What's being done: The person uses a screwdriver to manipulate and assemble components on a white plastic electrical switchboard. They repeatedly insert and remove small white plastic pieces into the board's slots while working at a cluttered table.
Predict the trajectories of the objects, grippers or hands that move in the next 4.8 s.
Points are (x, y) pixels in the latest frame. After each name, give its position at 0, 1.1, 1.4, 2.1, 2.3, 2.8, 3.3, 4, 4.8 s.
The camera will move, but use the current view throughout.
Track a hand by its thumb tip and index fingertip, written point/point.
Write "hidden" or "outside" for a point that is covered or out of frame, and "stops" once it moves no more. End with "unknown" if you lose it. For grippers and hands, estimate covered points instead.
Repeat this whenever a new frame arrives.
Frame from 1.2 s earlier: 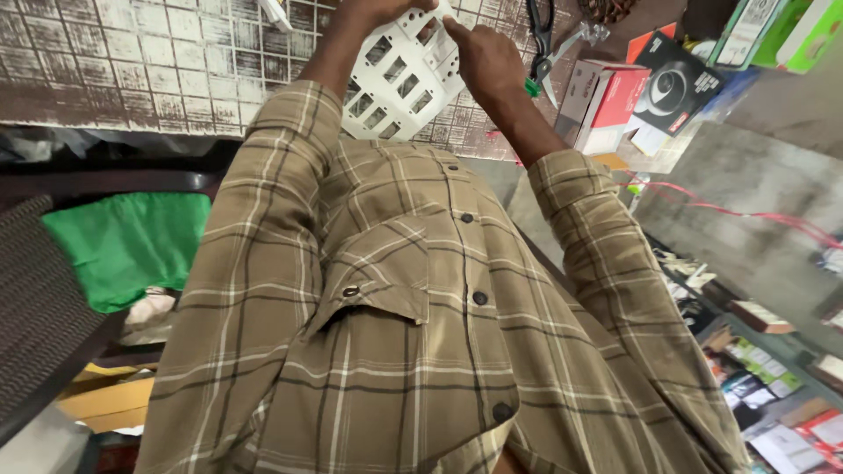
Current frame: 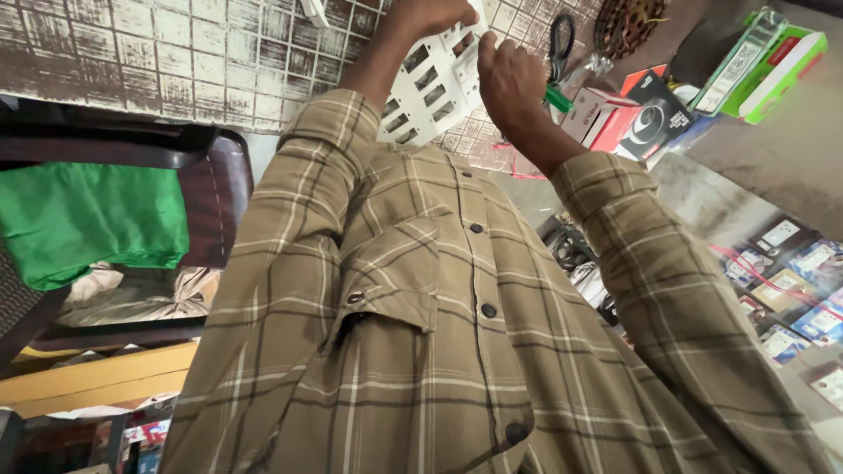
left hand: (470, 19)/(459, 20) (468, 21)/outside (482, 31)/outside (503, 40)/(499, 28) (503, 45)/(503, 22) (501, 39)/(492, 42) (501, 40)/(486, 37) (505, 41)/(490, 22) (501, 41)/(481, 32)
right hand: (496, 66)/(497, 39) (468, 140)/(458, 147) (508, 151)/(504, 136) (547, 127)/(549, 110) (544, 126)/(547, 108) (541, 124)/(546, 106) (543, 124)/(541, 92) (543, 94)/(535, 74) (542, 82)/(531, 63)

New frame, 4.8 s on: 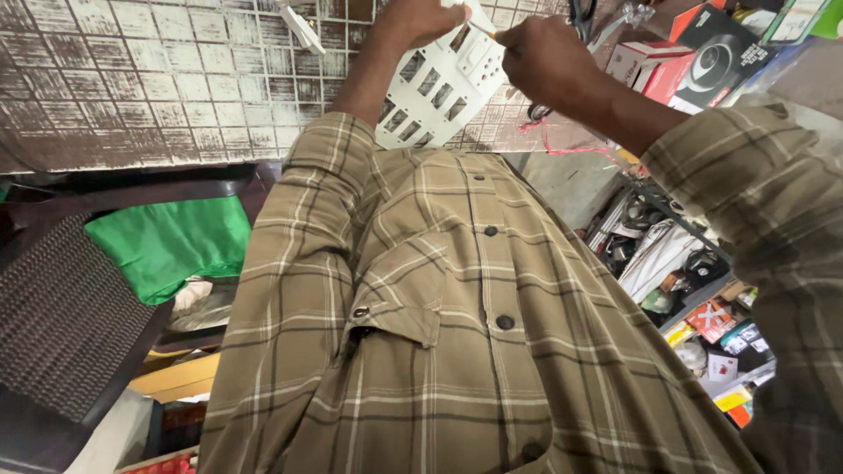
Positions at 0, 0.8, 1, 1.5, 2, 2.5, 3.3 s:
left hand: (467, 12)/(448, 6) (465, 16)/(452, 15) (465, 15)/(454, 6) (480, 64)/(470, 43) (601, 116)/(628, 84) (627, 129)/(664, 101) (622, 120)/(659, 88)
right hand: (507, 49)/(491, 31) (508, 48)/(501, 40) (505, 45)/(499, 42) (518, 113)/(512, 79) (593, 146)/(602, 103) (621, 151)/(619, 112) (631, 137)/(589, 135)

